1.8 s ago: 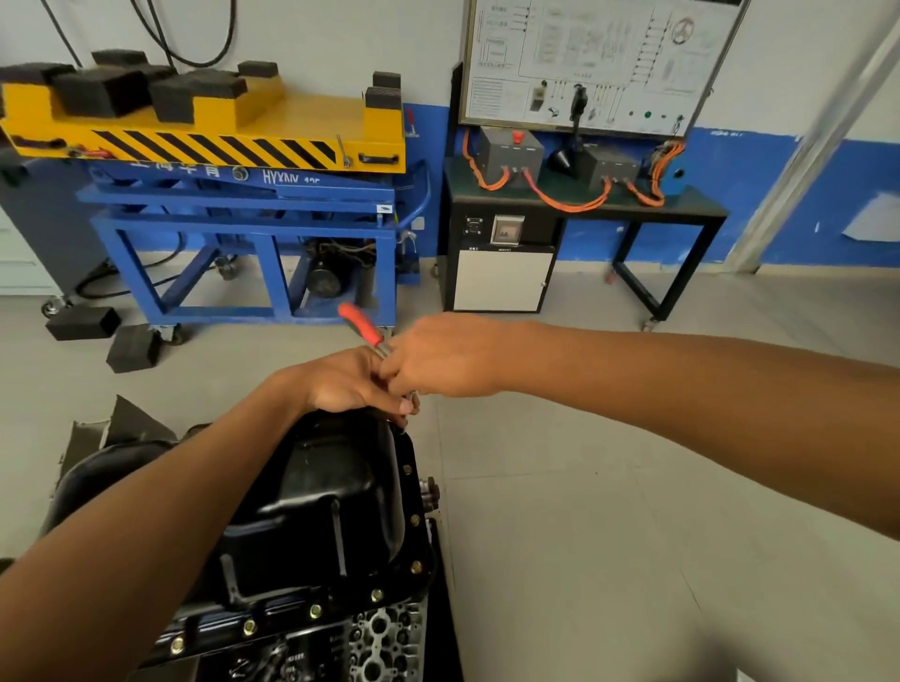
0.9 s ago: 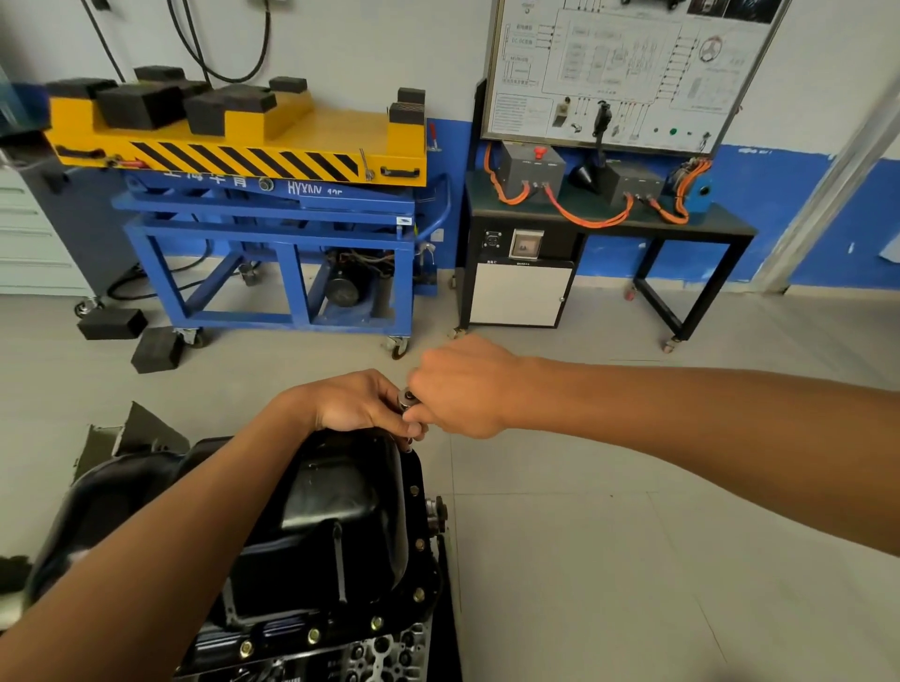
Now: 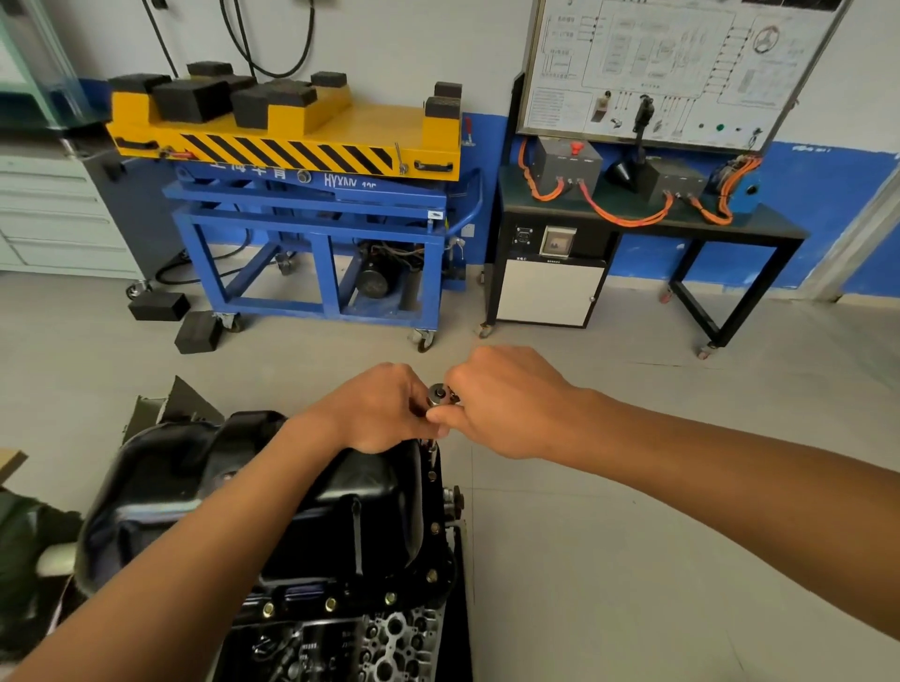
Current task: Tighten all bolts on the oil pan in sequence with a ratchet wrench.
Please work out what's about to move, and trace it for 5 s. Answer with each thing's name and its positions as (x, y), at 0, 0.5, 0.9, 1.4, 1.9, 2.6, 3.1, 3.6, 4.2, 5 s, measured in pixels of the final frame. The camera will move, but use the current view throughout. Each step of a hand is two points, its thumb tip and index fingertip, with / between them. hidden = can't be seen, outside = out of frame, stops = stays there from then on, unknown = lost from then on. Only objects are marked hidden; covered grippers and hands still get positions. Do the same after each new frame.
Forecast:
red-handled ratchet wrench: (457, 397) (451, 429) (494, 475) (412, 380) (497, 474) (397, 388) (501, 452) (437, 427) (436, 372) (425, 375)
left hand: (447, 429)/(422, 443) (438, 440)/(418, 440) (431, 445)/(423, 450) (439, 449)/(424, 448) stops
right hand: (426, 403)/(470, 405) (422, 436)/(468, 443) (416, 437)/(458, 448) (440, 412)/(437, 424) (427, 447)/(463, 456) (432, 430)/(422, 430) (438, 450)/(476, 444) (455, 415)/(470, 430) (450, 406)/(462, 425) (448, 405)/(459, 427)

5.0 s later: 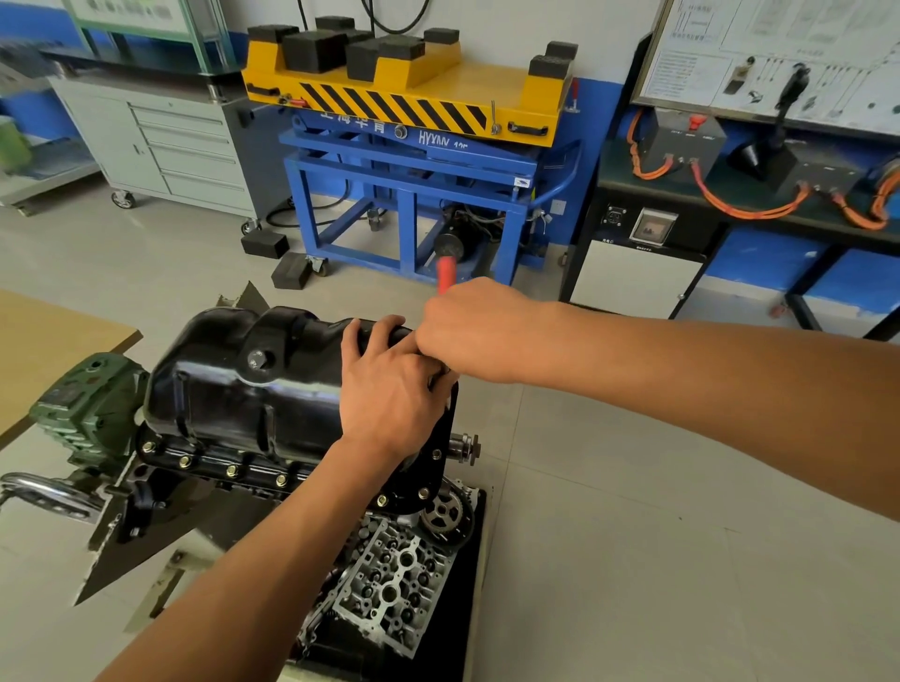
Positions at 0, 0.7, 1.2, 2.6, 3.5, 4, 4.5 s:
red-handled ratchet wrench: (444, 298) (482, 411) (455, 301) (435, 305) (496, 405) (511, 387) (453, 302)
right hand: (459, 327)/(459, 343) (438, 374)/(478, 379) (457, 335)/(457, 352) (466, 342)/(441, 358) (437, 366)/(482, 363) (472, 361)/(485, 360) (489, 323)/(467, 339)

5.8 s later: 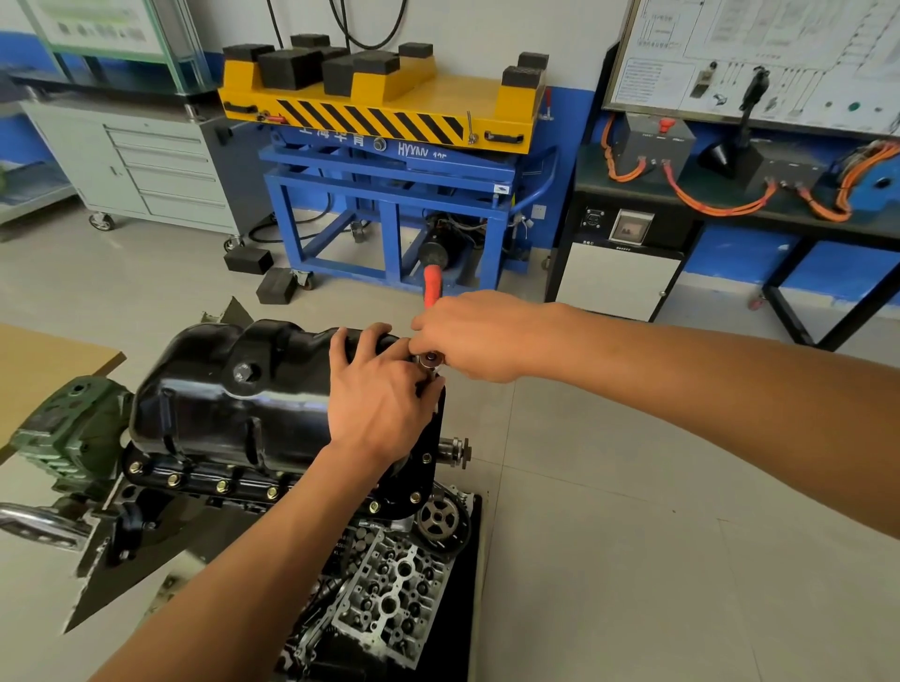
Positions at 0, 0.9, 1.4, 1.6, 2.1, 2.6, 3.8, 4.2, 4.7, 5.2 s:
red-handled ratchet wrench: (432, 307) (496, 380) (425, 311) (457, 318) (426, 358) (431, 311) (441, 311) (488, 405) (441, 307) (427, 359)
right hand: (455, 339)/(442, 356) (428, 370)/(456, 378) (443, 345)/(441, 353) (467, 337)/(467, 356) (444, 363)/(451, 365) (444, 344)/(442, 352) (456, 338)/(457, 357) (433, 370)/(455, 376) (465, 339)/(454, 356) (444, 366)/(458, 375)

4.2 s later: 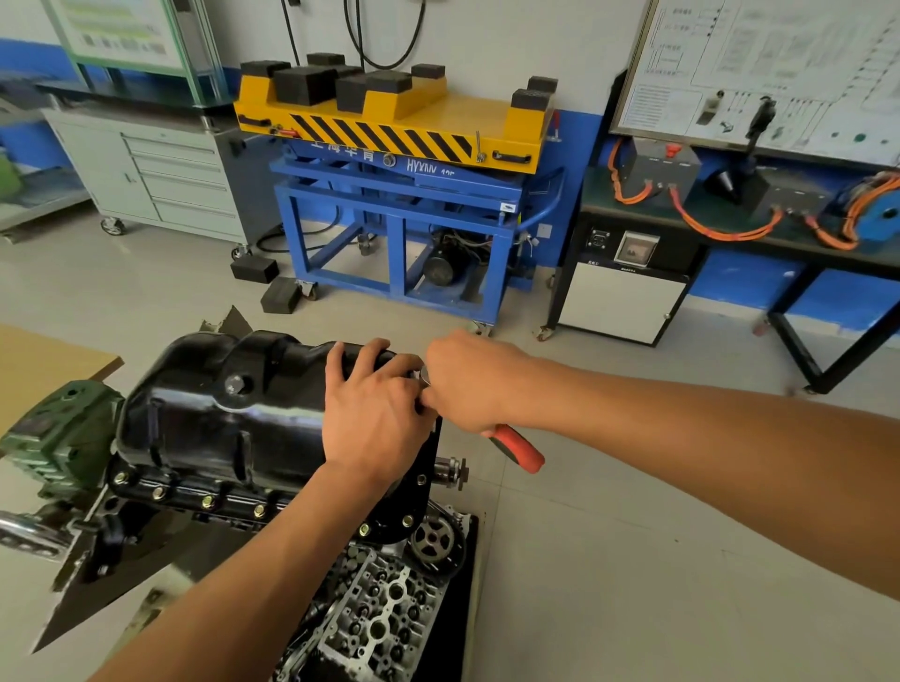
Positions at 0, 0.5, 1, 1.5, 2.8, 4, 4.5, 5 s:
red-handled ratchet wrench: (487, 427) (442, 324) (425, 377) (439, 323) (414, 333) (458, 335) (456, 388) (440, 373)
left hand: (424, 401)/(417, 405) (437, 391)/(424, 399) (429, 397)/(420, 406) (436, 389)/(423, 402) (431, 396)/(416, 379) (436, 384)/(418, 398) (442, 451)/(422, 453) (433, 448)/(419, 444)
right hand: (431, 389)/(453, 397) (465, 358)/(453, 375) (443, 385)/(456, 395) (454, 362)/(448, 379) (428, 373)/(422, 378) (425, 382)/(449, 371) (411, 435)/(430, 422) (414, 428)/(420, 425)

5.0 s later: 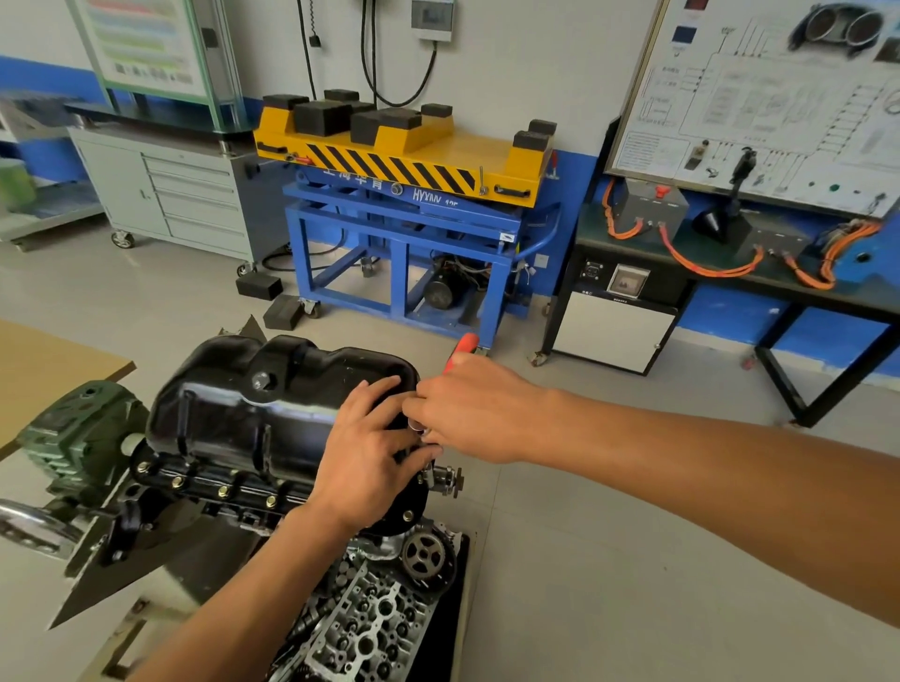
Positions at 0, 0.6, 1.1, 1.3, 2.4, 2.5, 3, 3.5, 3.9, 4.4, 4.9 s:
red-handled ratchet wrench: (446, 377) (420, 375) (484, 456) (407, 374) (436, 410) (436, 407) (438, 413) (489, 442) (421, 367) (479, 394) (460, 462)
left hand: (436, 444)/(423, 442) (437, 444)/(421, 448) (432, 435)/(423, 443) (431, 436)/(424, 440) (432, 426)/(421, 433) (432, 428)/(421, 435) (434, 427)/(418, 438) (433, 422)/(418, 433) (431, 425)/(415, 432) (430, 422)/(414, 431) (428, 422)/(417, 423)
right hand: (422, 423)/(426, 421) (426, 416)/(421, 426) (420, 426)/(440, 422) (424, 411)/(426, 425) (433, 417)/(456, 411) (441, 394)/(446, 405) (435, 422)/(461, 414) (430, 424)/(453, 424) (434, 403)/(411, 405) (476, 404)/(477, 395) (469, 500)/(472, 471)

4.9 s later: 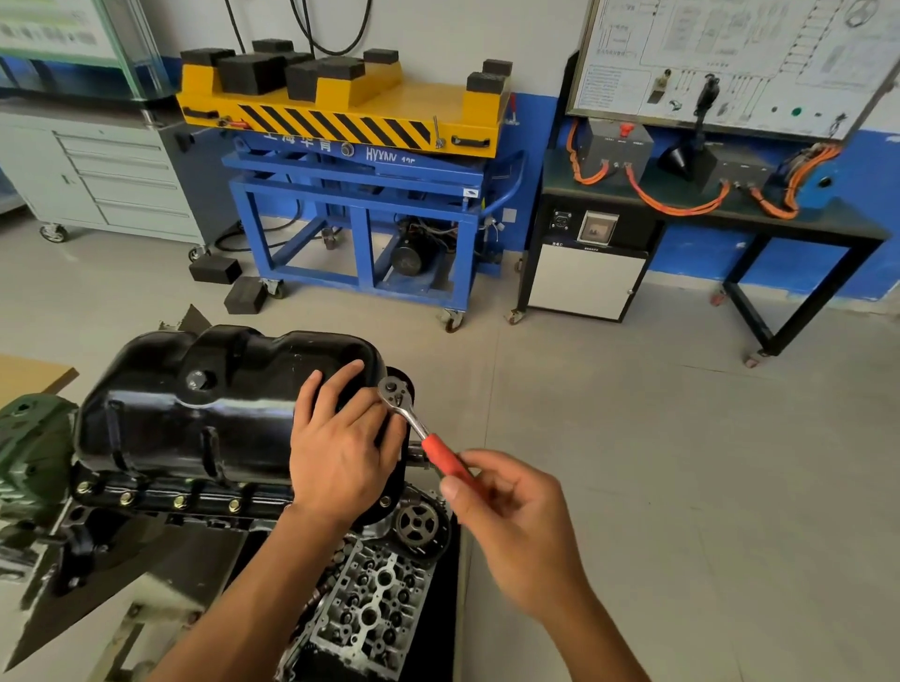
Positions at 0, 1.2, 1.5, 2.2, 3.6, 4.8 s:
red-handled ratchet wrench: (429, 443) (448, 422) (405, 458) (366, 460) (447, 378) (443, 389)
right hand: (437, 489)/(440, 454) (480, 454)/(502, 439) (387, 552)/(429, 533) (317, 551)/(366, 537) (479, 378)/(491, 360) (447, 402)/(459, 387)

